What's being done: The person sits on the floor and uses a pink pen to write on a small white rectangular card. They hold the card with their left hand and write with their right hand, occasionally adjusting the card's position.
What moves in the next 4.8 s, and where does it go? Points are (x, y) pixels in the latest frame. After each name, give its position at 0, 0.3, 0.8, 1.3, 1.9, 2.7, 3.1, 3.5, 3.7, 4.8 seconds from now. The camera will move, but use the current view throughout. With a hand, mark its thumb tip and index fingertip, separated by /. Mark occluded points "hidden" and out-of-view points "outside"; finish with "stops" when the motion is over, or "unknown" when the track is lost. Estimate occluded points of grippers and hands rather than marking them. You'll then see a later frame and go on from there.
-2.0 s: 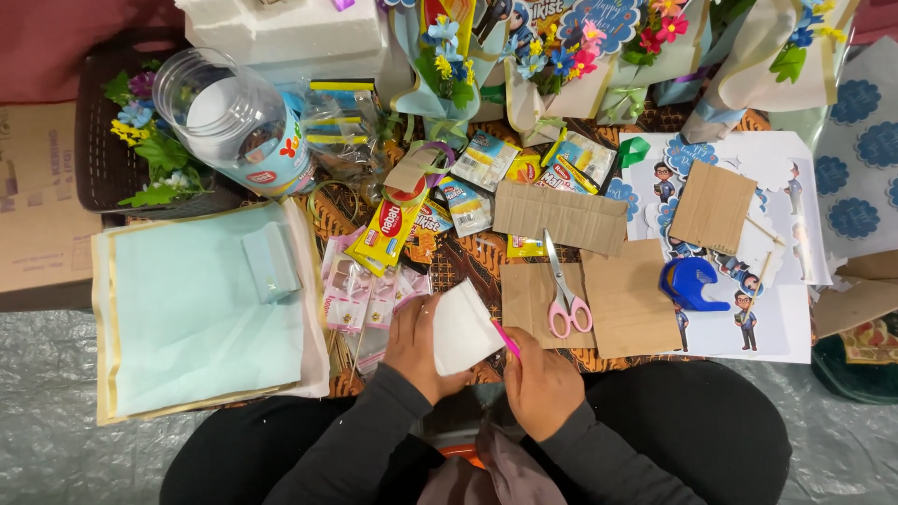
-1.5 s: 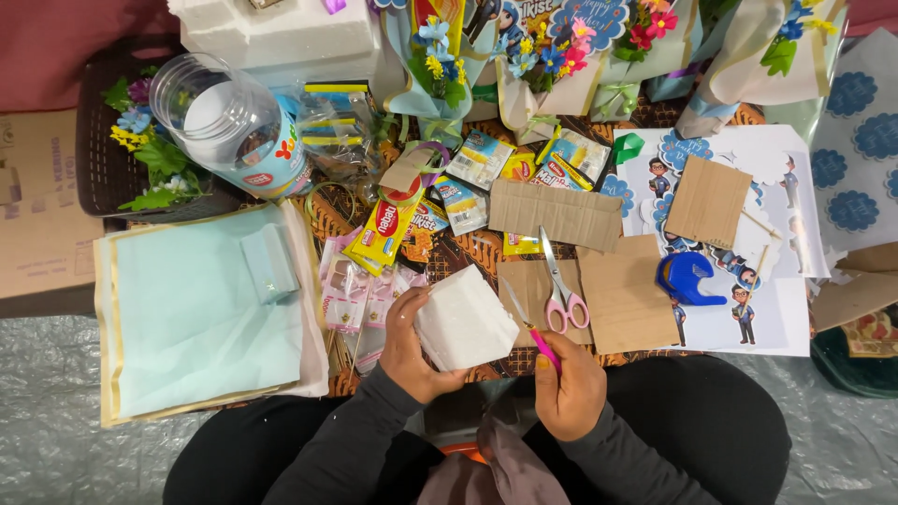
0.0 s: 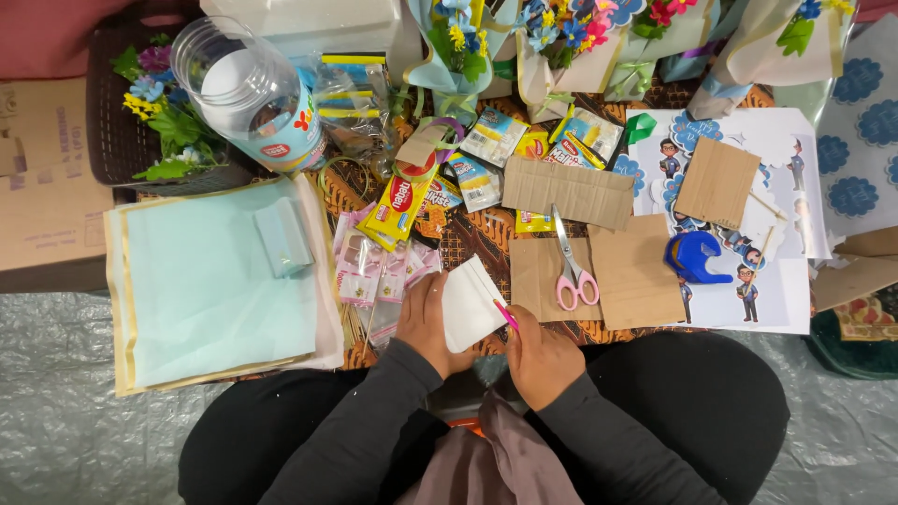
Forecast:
pink craft knife: (505, 314) (498, 315) (496, 313) (496, 312) (495, 312) (495, 310) (494, 312) (491, 312) (489, 308) (482, 298)
left hand: (478, 350)/(443, 273) (469, 341)/(434, 265) (469, 342)/(438, 267) (470, 343)/(438, 267) (470, 337)/(426, 259) (476, 344)/(444, 270) stops
right hand: (516, 329)/(517, 304) (509, 331)/(503, 305) (508, 332)/(500, 304) (508, 330)/(502, 303) (508, 331)/(501, 304) (506, 329)/(500, 303) (503, 326)/(502, 310) (503, 334)/(507, 311) (503, 331)/(504, 309) (496, 326)/(496, 294)

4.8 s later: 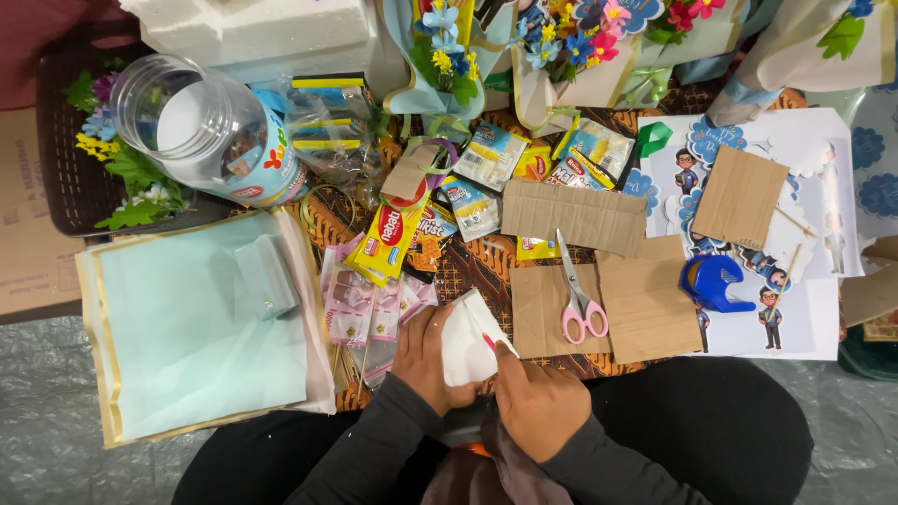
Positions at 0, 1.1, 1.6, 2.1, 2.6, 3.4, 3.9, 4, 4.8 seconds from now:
pink craft knife: (490, 342) (487, 341) (487, 342) (491, 349) (496, 357) (506, 368) (509, 373) (509, 373) (511, 384)
right hand: (505, 373)/(505, 339) (507, 369)/(503, 338) (504, 370)/(503, 341) (507, 375)/(509, 350) (509, 386)/(510, 356) (520, 400)/(520, 371) (522, 404)/(524, 373) (525, 408)/(525, 373) (524, 414)/(528, 389)

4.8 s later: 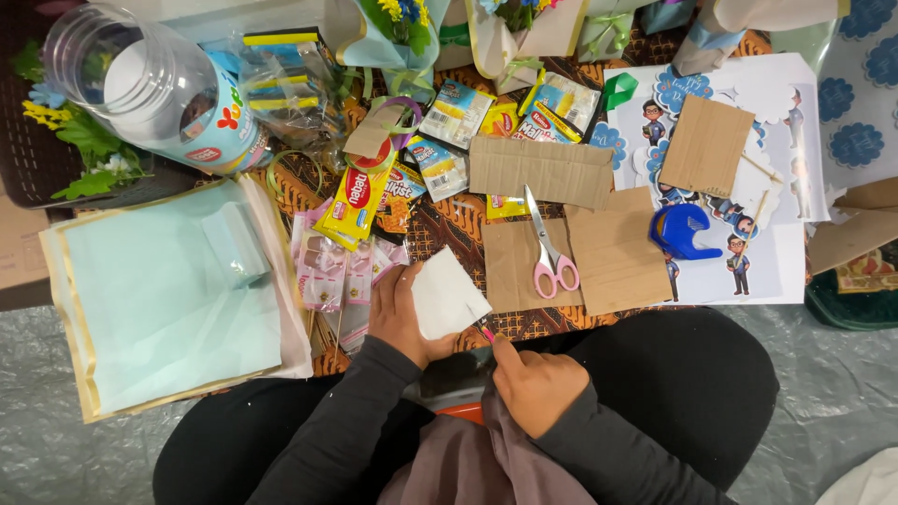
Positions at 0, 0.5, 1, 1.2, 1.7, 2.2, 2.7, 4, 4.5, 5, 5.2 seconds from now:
pink craft knife: (487, 332) (489, 333) (492, 335) (498, 343) (493, 345) (500, 351) (491, 365) (499, 339) (480, 332) (476, 328) (470, 323)
left hand: (460, 327)/(417, 264) (456, 324)/(416, 262) (454, 326)/(414, 261) (452, 327)/(415, 260) (460, 331)/(425, 264) (479, 354)/(455, 294) (464, 337)/(448, 288) (447, 322)/(427, 282) (447, 317)/(424, 279) stops
right hand: (501, 360)/(503, 336) (503, 362)/(505, 336) (510, 363)/(510, 338) (517, 370)/(516, 345) (507, 370)/(511, 350) (480, 349)/(478, 339) (492, 381)/(488, 359) (518, 362)/(514, 326) (499, 352)/(492, 316) (494, 353)/(493, 317) (490, 345)/(487, 310)

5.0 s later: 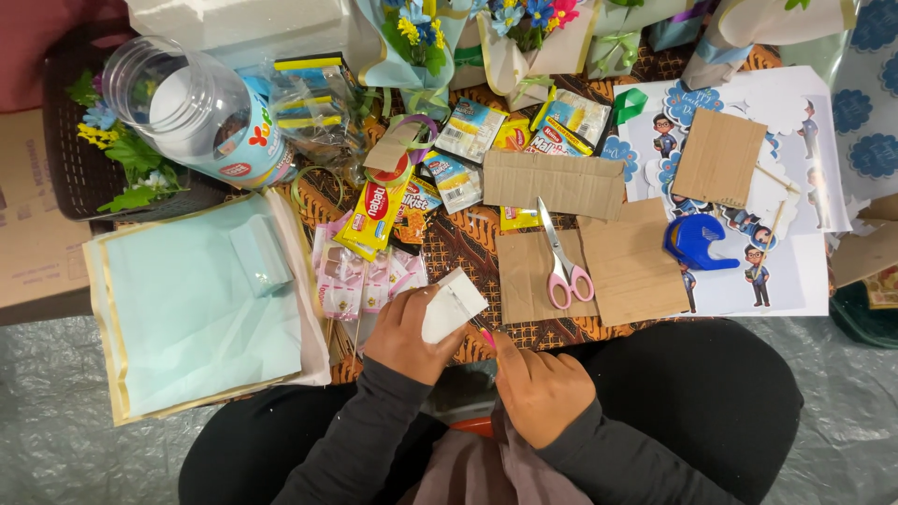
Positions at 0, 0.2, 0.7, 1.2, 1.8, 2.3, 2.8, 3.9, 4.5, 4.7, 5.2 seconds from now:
left hand: (459, 326)/(433, 287) (458, 324)/(433, 285) (459, 325)/(434, 284) (456, 324)/(432, 284) (452, 321)/(432, 286) (455, 326)/(432, 289) (456, 325)/(433, 285) (478, 334)/(445, 271) stops
right hand: (505, 362)/(503, 326) (501, 355)/(497, 319) (505, 357)/(501, 320) (502, 356)/(500, 320) (495, 349)/(497, 318) (494, 355)/(501, 334) (501, 373)/(508, 340) (474, 321)/(470, 304) (498, 346)/(489, 319) stops

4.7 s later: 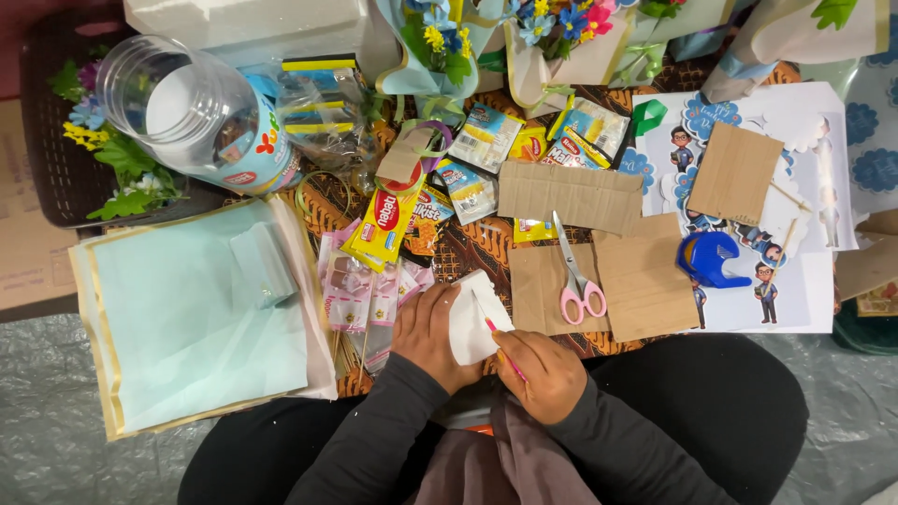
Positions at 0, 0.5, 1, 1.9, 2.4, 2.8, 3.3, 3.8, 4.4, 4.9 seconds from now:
pink craft knife: (498, 337) (501, 338) (502, 340) (508, 353) (511, 358) (514, 366) (513, 361) (516, 365) (525, 380) (548, 394)
left hand: (483, 344)/(455, 286) (487, 347)/(455, 285) (483, 343)/(453, 286) (485, 346)/(452, 285) (487, 347)/(452, 286) (491, 345)/(451, 285) (487, 346)/(451, 283) (486, 342)/(452, 283) (485, 343)/(453, 286) (474, 362)/(459, 288)
right hand: (503, 355)/(500, 330) (507, 359)/(504, 335) (514, 366)/(509, 343) (520, 382)/(517, 359) (522, 386)/(520, 365) (527, 395)/(524, 373) (526, 386)/(522, 366) (529, 388)/(525, 368) (536, 406)/(533, 388) (535, 392)/(537, 373)

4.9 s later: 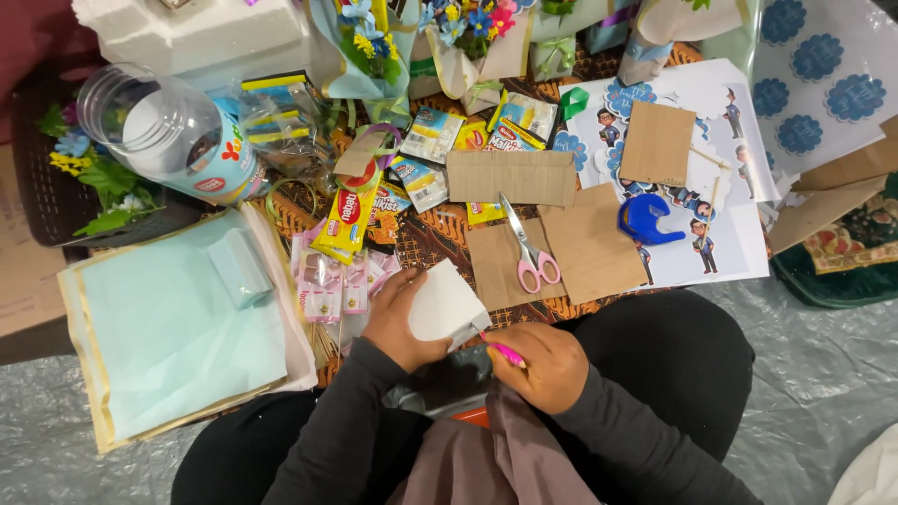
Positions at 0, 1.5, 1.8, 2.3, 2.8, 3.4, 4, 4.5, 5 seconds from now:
white foam block: (446, 304) (428, 298) (427, 299) (428, 299) (428, 299) (423, 299) (425, 300) (424, 299) (418, 306)
pink craft knife: (504, 351) (467, 323) (464, 320) (462, 319) (462, 318) (458, 313) (468, 324) (468, 323) (477, 325)
left hand: (446, 344)/(424, 276) (430, 320)/(407, 286) (431, 319)/(407, 287) (431, 319)/(408, 287) (441, 314)/(411, 294) (439, 312)/(404, 293) stops
right hand: (493, 351)/(491, 332) (490, 344)/(484, 316) (481, 338)/(479, 313) (481, 337)/(480, 312) (483, 334)/(474, 312) (476, 327)/(471, 310) (487, 343)/(480, 322) (483, 341)/(481, 319) (490, 344)/(487, 320)

